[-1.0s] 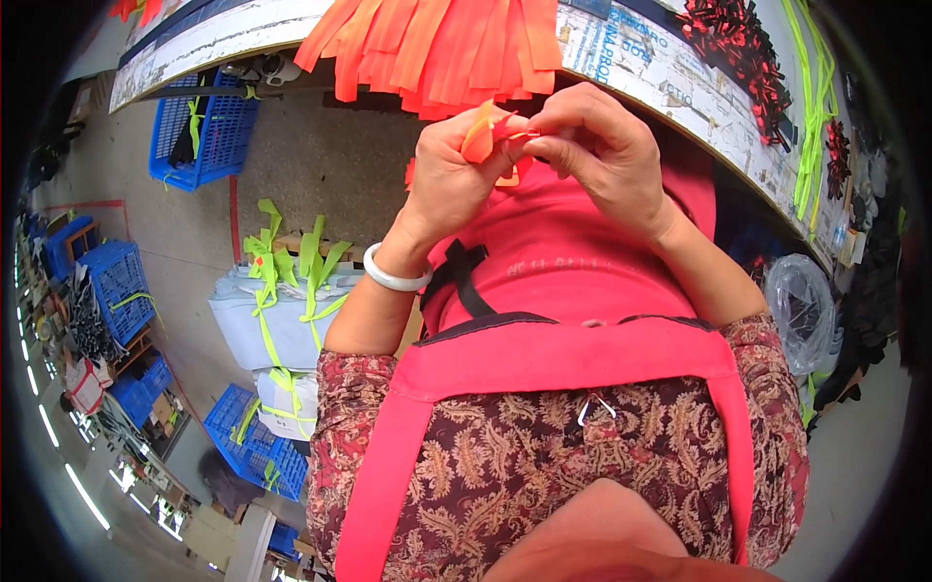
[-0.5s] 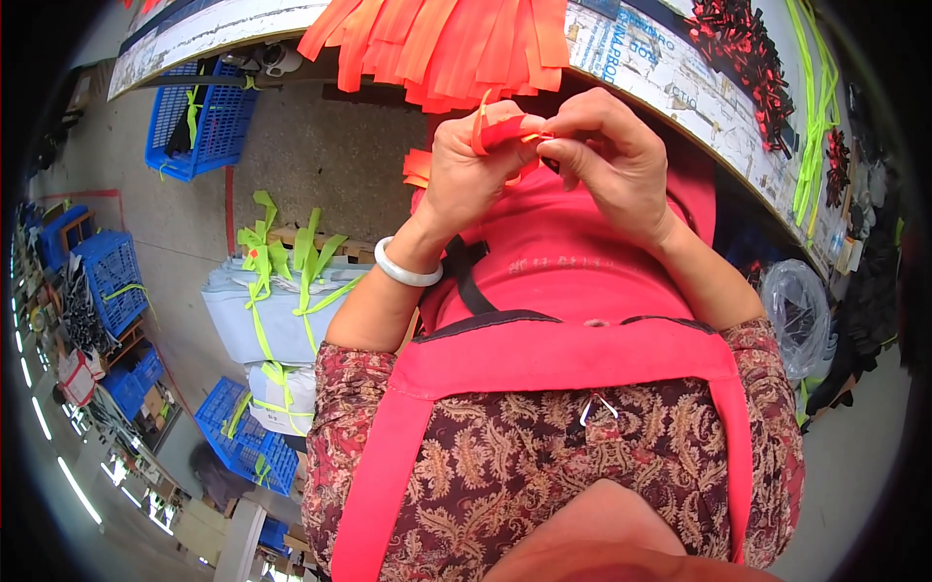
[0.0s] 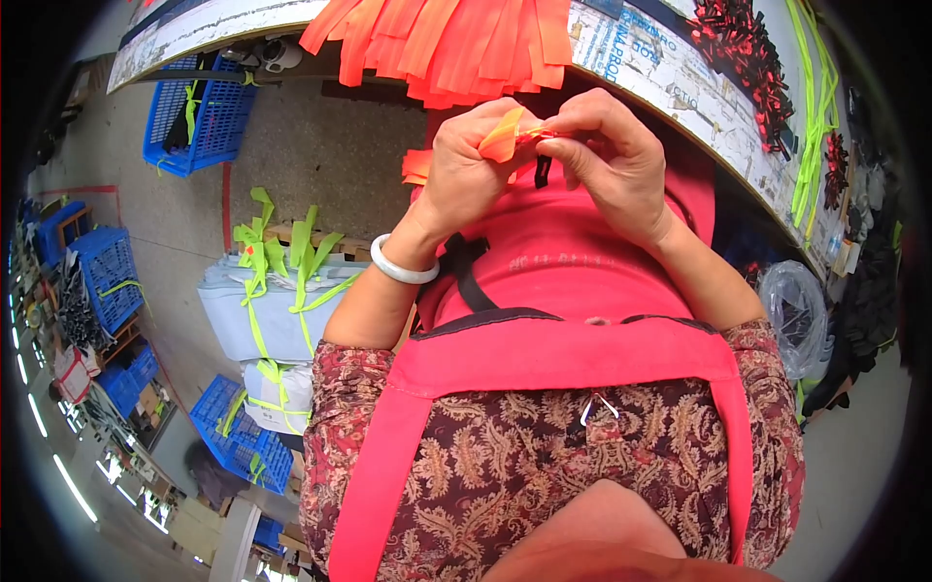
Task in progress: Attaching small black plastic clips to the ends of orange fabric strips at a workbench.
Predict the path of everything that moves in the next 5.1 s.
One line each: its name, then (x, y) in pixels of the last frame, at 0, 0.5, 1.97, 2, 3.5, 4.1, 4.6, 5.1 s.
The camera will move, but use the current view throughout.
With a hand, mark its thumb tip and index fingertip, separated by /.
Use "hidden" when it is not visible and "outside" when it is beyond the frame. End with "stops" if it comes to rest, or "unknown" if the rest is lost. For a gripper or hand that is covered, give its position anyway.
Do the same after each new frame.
bunch of orange fabric strips: (495, 141) (505, 144) (584, 149) (589, 148) (574, 100) (448, 89) (522, 99) (564, 82)
small black plastic clip: (542, 170) (542, 170) (625, 133) (628, 129) (602, 142) (586, 40) outside outside
single orange fabric strip: (533, 132) (540, 135) (615, 112) (616, 108) (583, 138) outside outside outside
left hand: (539, 148)/(552, 138) (545, 150)/(549, 141) (608, 109)/(616, 116) (613, 107)/(621, 114) (619, 99)/(621, 104) (494, 70)/(503, 66) (575, 112)/(565, 105) (602, 102)/(608, 113)
right hand: (548, 149)/(551, 132) (543, 146)/(547, 129) (630, 99)/(628, 108) (634, 96)/(633, 105) (628, 114)/(623, 121) outside (548, 82)/(549, 77) (591, 67)/(584, 57)

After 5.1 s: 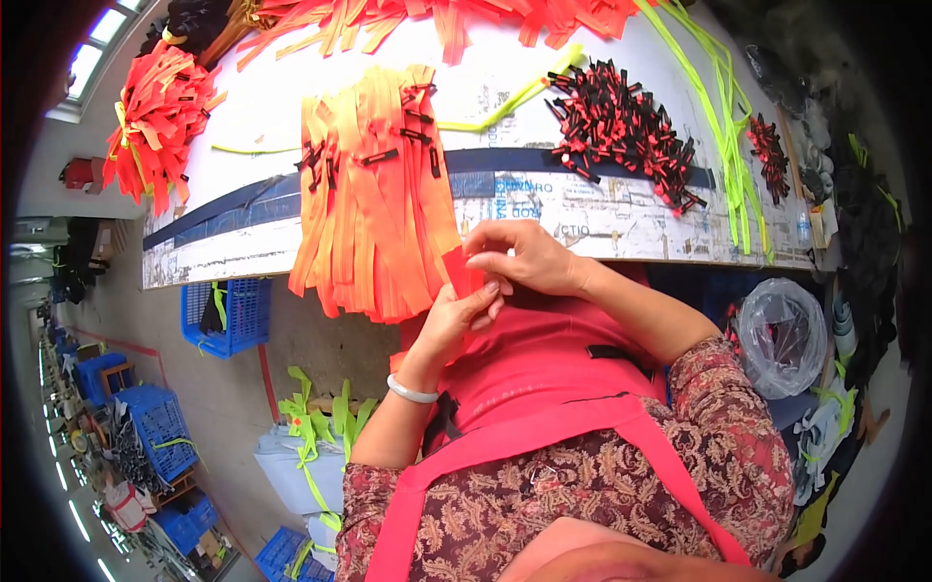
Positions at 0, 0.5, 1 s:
bunch of orange fabric strips: (463, 284) (496, 257) (506, 263)
left hand: (496, 285)/(506, 290) (520, 250)/(527, 251) (526, 255)/(529, 264)
right hand: (477, 264)/(472, 255) (489, 37)/(457, 27) (458, 15)/(454, 14)

